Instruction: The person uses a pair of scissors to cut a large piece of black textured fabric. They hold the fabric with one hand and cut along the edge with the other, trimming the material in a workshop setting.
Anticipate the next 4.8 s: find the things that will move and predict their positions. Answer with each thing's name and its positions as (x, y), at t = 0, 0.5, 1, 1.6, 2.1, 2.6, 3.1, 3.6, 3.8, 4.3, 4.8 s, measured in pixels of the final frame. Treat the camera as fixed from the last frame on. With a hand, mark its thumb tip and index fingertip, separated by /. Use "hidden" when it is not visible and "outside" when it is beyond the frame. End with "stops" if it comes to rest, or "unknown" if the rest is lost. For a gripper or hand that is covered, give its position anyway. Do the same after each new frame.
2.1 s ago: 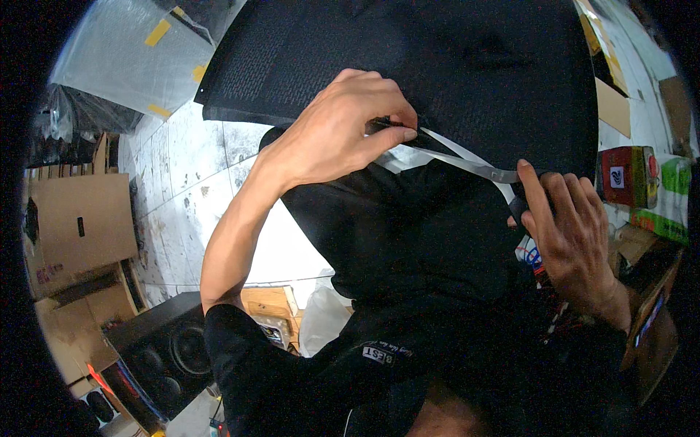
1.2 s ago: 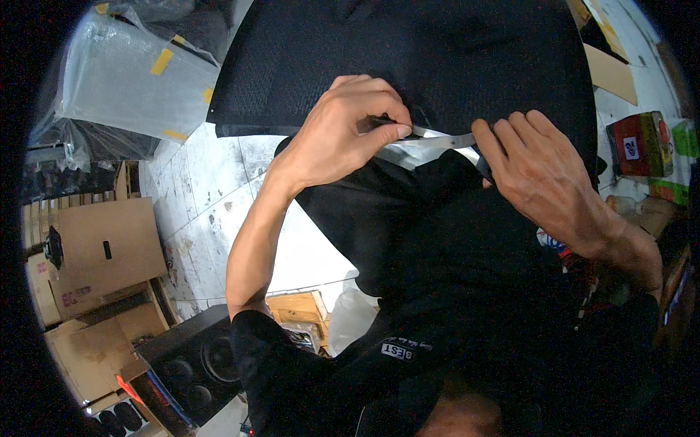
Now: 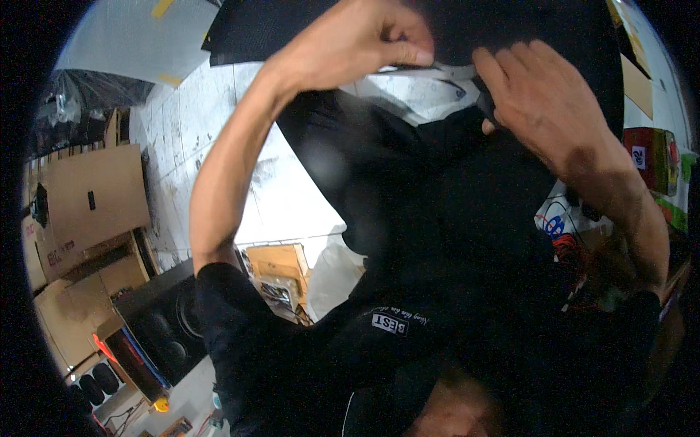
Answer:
large black-handled scissors: (459, 73) (467, 70) (453, 66) (436, 58) (429, 60) (425, 60) (428, 62) (417, 59) (418, 59) (409, 53) (413, 46)
large black textured fabric: (459, 27) (482, 29) (476, 23) (474, 12) (469, 6) (422, 15) (418, 10) (410, 6) (411, 5) (422, 3) outside
left hand: (419, 68)/(415, 56) (432, 55)/(423, 52) (432, 53)/(422, 47) (434, 45)/(425, 44) (436, 36)/(430, 35) (351, 83)/(353, 44) (356, 59)/(355, 51) (361, 48)/(358, 47) (359, 49)/(358, 47) (363, 38)/(360, 33) (367, 36)/(364, 34)
right hand: (496, 107)/(491, 66) (506, 110)/(488, 60) (492, 106)/(475, 61) (472, 98)/(458, 53) (469, 104)/(459, 57) (463, 70)/(463, 58) (463, 89)/(465, 60) (453, 90)/(456, 59) (452, 91)/(453, 60) (449, 73)/(442, 45) (451, 82)/(440, 38)

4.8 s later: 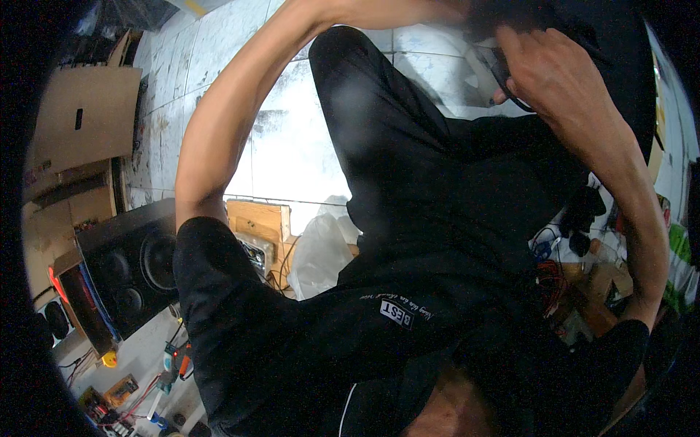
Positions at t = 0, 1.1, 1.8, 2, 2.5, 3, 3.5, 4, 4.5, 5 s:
large black-handled scissors: (485, 44) (464, 36) (449, 27) (445, 26) (481, 32) hidden (681, 174) (681, 183) (645, 181) (650, 157)
large black textured fabric: (536, 13) (534, 3) outside outside outside (528, 3) (530, 13) (518, 14) (506, 17) (523, 18)
left hand: (461, 17)/(452, 15) (463, 8)/(442, 7) outside outside (371, 14)/outside (435, 62)/(451, 28) (466, 92)/(485, 63) (457, 90)/(472, 75) (464, 103)/(475, 77) (480, 110)/(480, 41)
right hand: (507, 88)/(513, 47) (483, 79)/(487, 37) (480, 48)/(485, 37) (477, 53)/(481, 39) (507, 83)/(514, 39) (665, 198)/(672, 152) (661, 197)/(664, 158) (669, 200)/(654, 174) (647, 191)/(637, 181) (631, 161)/(631, 157)

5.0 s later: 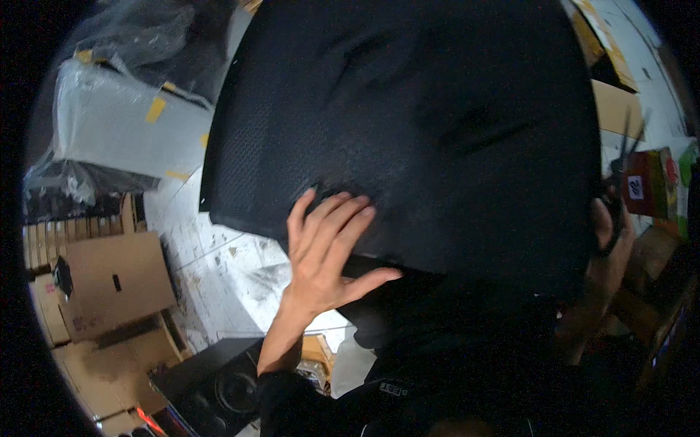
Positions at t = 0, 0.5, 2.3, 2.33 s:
large black-handled scissors: (620, 167) (631, 165) (640, 129) (637, 123)
large black textured fabric: (405, 137) (451, 106) (368, 143) (365, 144)
left hand: (396, 272)/(366, 216) (381, 246)/(389, 229) (309, 263)/(307, 235) (312, 263)/(309, 238)
right hand: (595, 197)/(599, 177) (603, 169)/(605, 155) (626, 156)/(622, 137) (627, 150)/(622, 132)

